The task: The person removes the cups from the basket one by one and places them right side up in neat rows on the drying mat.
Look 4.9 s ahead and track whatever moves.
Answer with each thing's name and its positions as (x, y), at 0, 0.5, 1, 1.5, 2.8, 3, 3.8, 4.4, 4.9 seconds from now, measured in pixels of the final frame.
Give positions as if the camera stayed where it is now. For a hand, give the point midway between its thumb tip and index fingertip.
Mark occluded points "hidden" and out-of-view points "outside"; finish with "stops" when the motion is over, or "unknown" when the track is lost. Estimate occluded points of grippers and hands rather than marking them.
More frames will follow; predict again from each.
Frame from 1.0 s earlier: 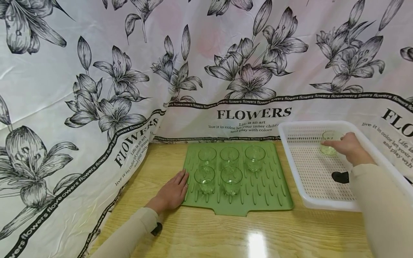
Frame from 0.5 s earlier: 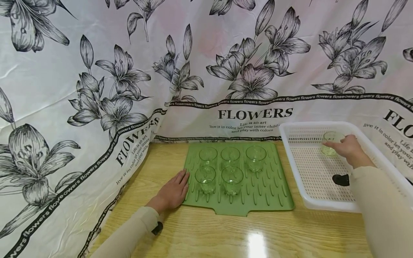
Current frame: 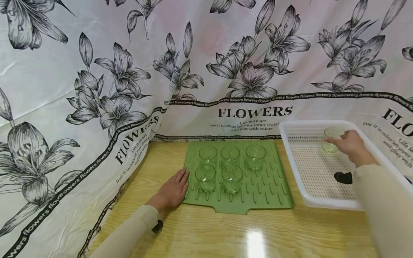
clear glass cup: (332, 140) (334, 132) (334, 129) (334, 128) (322, 134) (319, 136) (301, 145) (293, 150) (282, 156)
right hand: (338, 134) (340, 124) (340, 121) (340, 121) (327, 128) (323, 130) (305, 141) (296, 147) (284, 152)

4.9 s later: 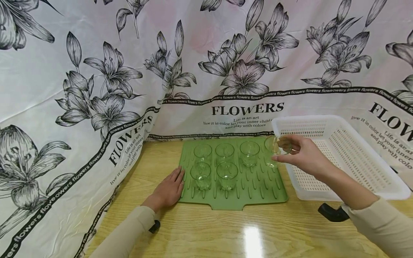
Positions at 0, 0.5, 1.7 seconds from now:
clear glass cup: (275, 151) (261, 162) (253, 175)
right hand: (277, 148) (263, 157) (255, 169)

